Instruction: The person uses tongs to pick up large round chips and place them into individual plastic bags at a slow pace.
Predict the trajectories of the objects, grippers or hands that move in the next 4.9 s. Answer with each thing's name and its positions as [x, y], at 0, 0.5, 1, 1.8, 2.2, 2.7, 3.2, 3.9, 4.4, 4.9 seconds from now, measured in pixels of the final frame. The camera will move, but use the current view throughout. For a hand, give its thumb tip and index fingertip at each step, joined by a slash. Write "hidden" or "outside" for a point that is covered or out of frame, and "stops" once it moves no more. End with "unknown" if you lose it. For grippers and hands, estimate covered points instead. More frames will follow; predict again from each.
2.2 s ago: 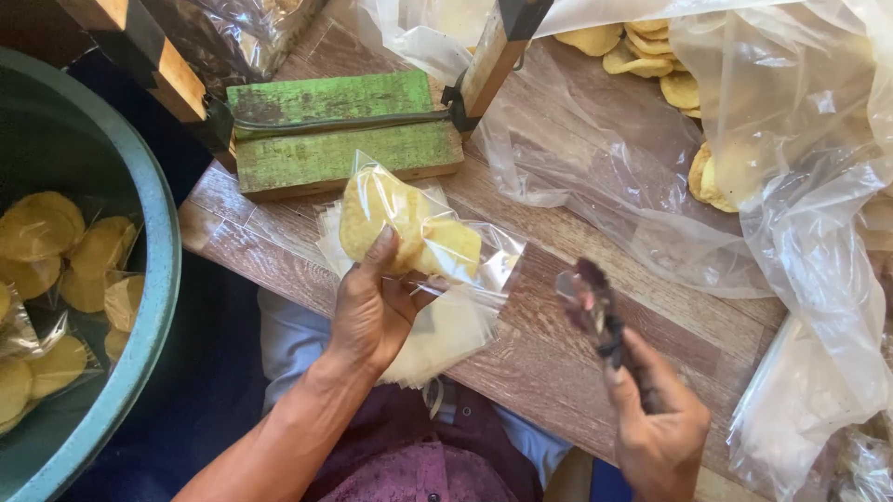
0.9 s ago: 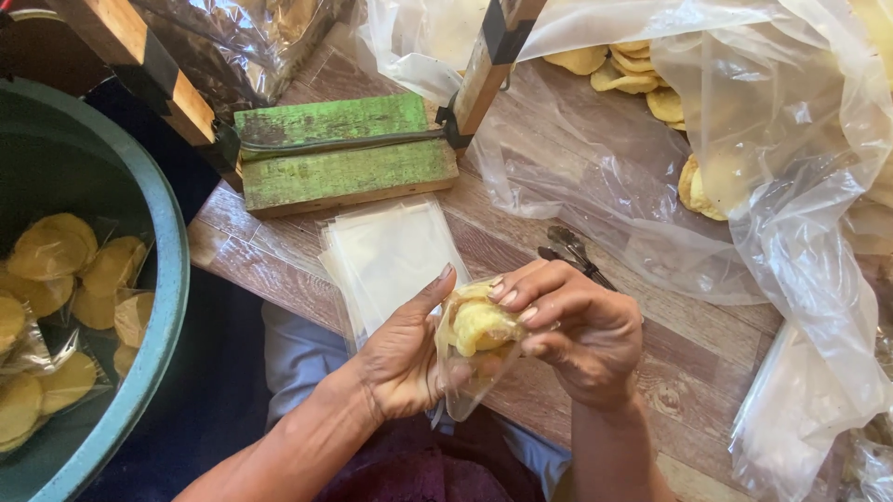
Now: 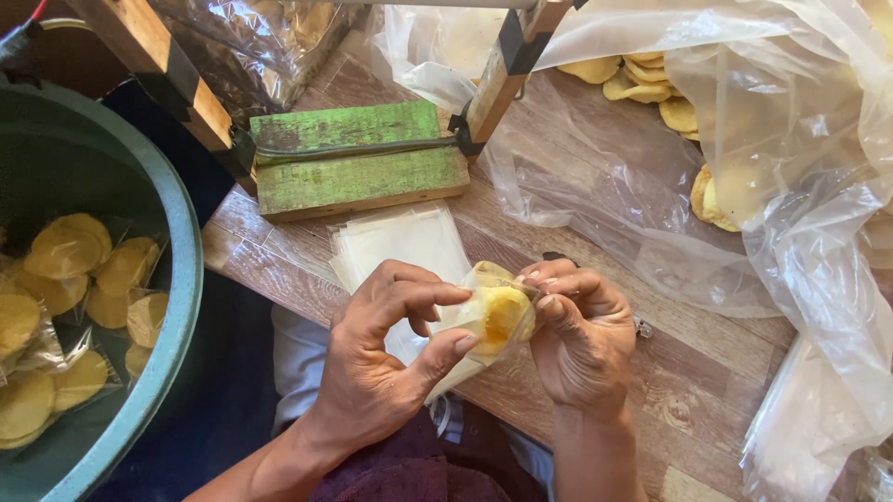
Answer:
small clear bag filled with several chips: [494, 315] [466, 310] [462, 288] [457, 286] [455, 288] [447, 282] [447, 280] [412, 220] [379, 180] [366, 153]
left hand: [474, 333]/[466, 299] [405, 288]/[403, 288] [407, 247]/[405, 252] [431, 246]/[431, 227] [427, 252]/[424, 220] [411, 258]/[406, 220] [407, 257]/[399, 223] [370, 184]/[368, 191] [300, 128]/[311, 142] [275, 93]/[292, 110]
right hand: [547, 306]/[551, 294] [537, 297]/[545, 288] [535, 260]/[529, 250] [532, 253]/[525, 247] [531, 259]/[521, 246] [492, 276]/[511, 234] [495, 273]/[508, 233] [472, 193]/[472, 191] [452, 138]/[447, 136] [449, 105]/[446, 111]

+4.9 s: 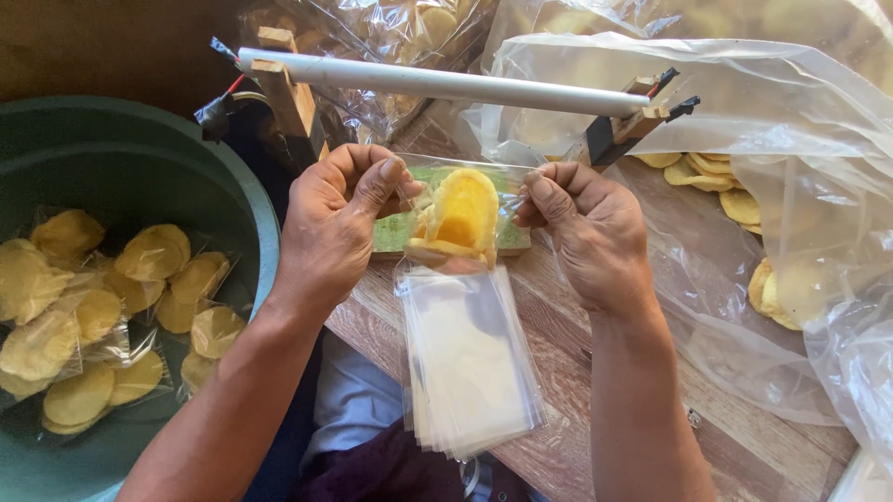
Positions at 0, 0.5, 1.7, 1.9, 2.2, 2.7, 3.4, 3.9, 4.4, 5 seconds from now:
small clear bag filled with several chips: [458, 215] [453, 196] [458, 173] [457, 171] [456, 170] [462, 174] [462, 190] [469, 191] [456, 179] [464, 180]
left hand: [397, 161]/[404, 173] [386, 146]/[395, 157] [389, 113]/[397, 113] [387, 110]/[393, 115] [387, 109]/[390, 112] [389, 114]/[395, 118] [394, 129]/[400, 135] [411, 126]/[414, 128] [388, 111]/[394, 114] [401, 108]/[406, 111]
right hand: [535, 182]/[530, 186] [534, 162]/[526, 165] [542, 129]/[539, 127] [541, 129]/[538, 127] [541, 129]/[541, 126] [543, 127]/[543, 125] [546, 155]/[544, 149] [557, 158]/[556, 154] [543, 133]/[541, 131] [554, 135]/[550, 133]

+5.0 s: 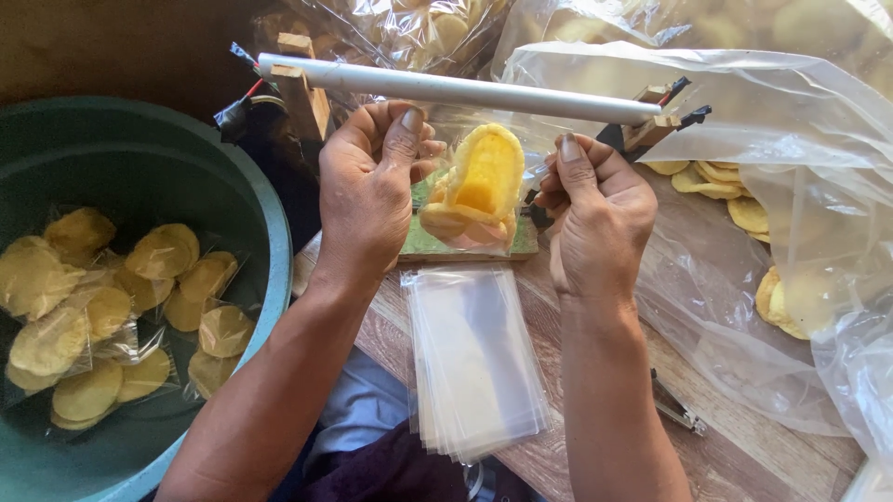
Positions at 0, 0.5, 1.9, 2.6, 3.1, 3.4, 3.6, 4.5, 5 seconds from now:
small clear bag filled with several chips: [477, 185] [497, 216] [515, 402] [470, 351] [137, 350] stops
small clear plastic bag: hidden hidden [484, 352] [484, 352] [484, 352] [484, 352] [492, 354] [559, 374] [530, 372]
left hand: [417, 114]/[421, 117] [431, 163]/[428, 148] [485, 362]/[473, 377] [479, 393]/[466, 349] [204, 294]/[253, 258] [468, 408]/[471, 381] [474, 409]/[476, 382] [477, 398]/[457, 337] [492, 406]/[497, 417]
right hand: [566, 142]/[561, 141] [586, 196]/[586, 193] [631, 400]/[630, 374] [555, 389]/[550, 327] [488, 460]/[500, 386] [513, 442]/[510, 419] [518, 431]/[522, 430] [579, 435]/[602, 454] [566, 428]/[577, 421]

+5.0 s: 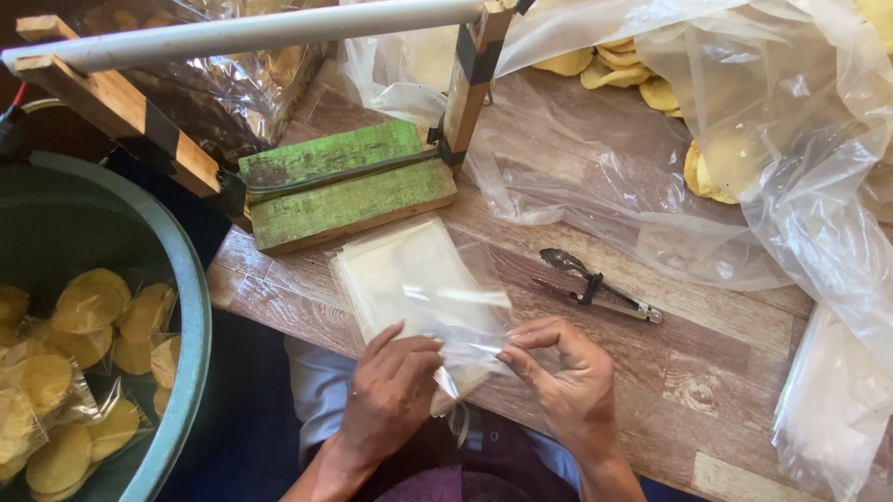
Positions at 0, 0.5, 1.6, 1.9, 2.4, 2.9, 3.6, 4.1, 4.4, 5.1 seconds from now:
metal tongs with black tie: [596, 286] [596, 286] [596, 286] [596, 286] [598, 289] [614, 153] [570, 112] [584, 132] [618, 189] [652, 279]
small clear plastic bag: [453, 314] [464, 318] [475, 314] [477, 317] [480, 331] [488, 338] stops
large round yellow chip: hidden hidden hidden hidden [561, 66] [561, 66] [561, 66] [551, 75] [584, 104] [558, 192]
left hand: [433, 357]/[438, 365] [472, 393]/[447, 355] [452, 369]/[445, 360] [449, 364]/[461, 374] [450, 365]/[500, 327] [465, 372]/[511, 320] [495, 371]/[501, 318] stops
right hand: [502, 356]/[512, 347] [455, 370]/[479, 378] [500, 346]/[499, 318] [492, 337]/[504, 301] [608, 320]/[624, 279] [630, 164]/[599, 179] [569, 105]/[565, 118] [588, 134]/[580, 145] [625, 205]/[612, 211] [674, 306]/[671, 326]

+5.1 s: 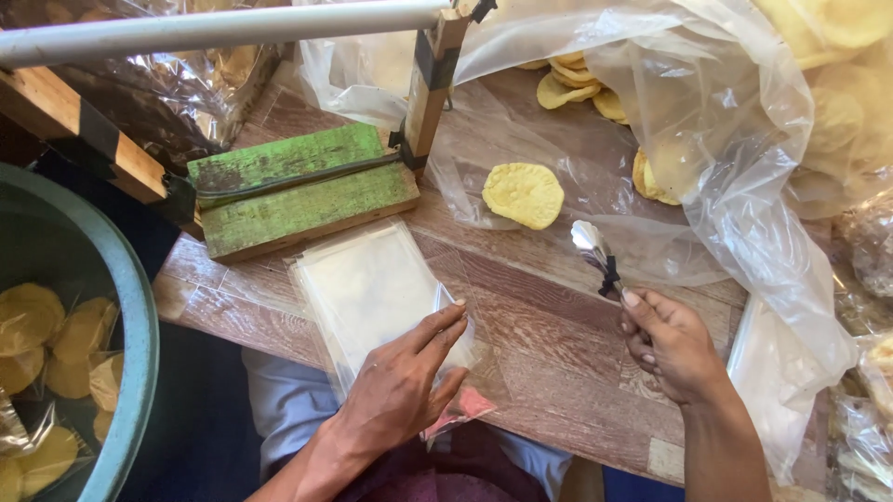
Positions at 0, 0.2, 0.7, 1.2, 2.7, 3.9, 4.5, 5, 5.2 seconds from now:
metal tongs with black tie: [608, 275] [605, 262] [566, 244] [549, 223] [562, 398] [531, 379] [522, 352] [496, 344] [491, 348]
small clear plastic bag: [449, 337] [448, 337] [448, 338] [448, 335] [446, 289] [466, 288] [419, 247] [380, 227] [372, 232]
large round yellow chip: [523, 194] [523, 194] [523, 194] [498, 175] [499, 333] [478, 311] [477, 288] [445, 289] [439, 293]
left hand: [462, 368]/[464, 320] [466, 368]/[465, 319] [468, 368]/[465, 321] [463, 368]/[463, 319] [476, 356]/[483, 279] [505, 381]/[509, 301] [410, 294]/[385, 262] [392, 261]/[327, 243] [403, 274]/[330, 244]
right hand: [628, 300]/[626, 319] [623, 278]/[613, 292] [583, 257]/[571, 266] [563, 240]/[556, 249] [582, 433]/[594, 406] [542, 411]/[549, 385] [533, 386]/[537, 361] [512, 377]/[516, 354] [509, 380]/[510, 357]

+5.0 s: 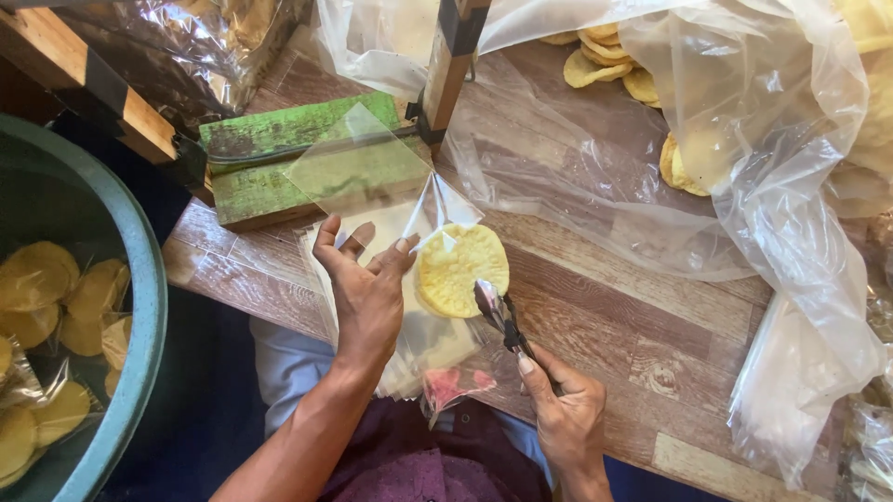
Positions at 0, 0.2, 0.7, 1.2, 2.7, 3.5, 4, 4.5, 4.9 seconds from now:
metal tongs with black tie: [509, 329] [505, 333] [506, 335] [501, 335] [493, 335] [486, 333] [591, 330] [510, 108] [476, 100]
small clear plastic bag: [398, 202] [389, 207] [416, 226] [414, 232] [453, 299] [446, 293] [401, 273] [405, 290] [408, 296]
large round yellow chip: [462, 269] [456, 273] [456, 275] [451, 277] [440, 274] [429, 273] [366, 246] [373, 267] [377, 272]
left hand: [409, 237]/[343, 216] [419, 252]/[345, 217] [416, 276]/[327, 229] [425, 266]/[416, 233] [458, 309]/[467, 284] [415, 271]/[418, 244] [349, 240]/[355, 238] [349, 259]/[360, 246] [349, 262]/[365, 248]
right hand: [524, 363]/[529, 340] [521, 366]/[522, 343] [526, 370]/[521, 346] [520, 371]/[517, 346] [510, 372]/[502, 346] [500, 367]/[499, 342] [623, 370]/[599, 338] [522, 110]/[512, 136] [485, 97]/[482, 121]

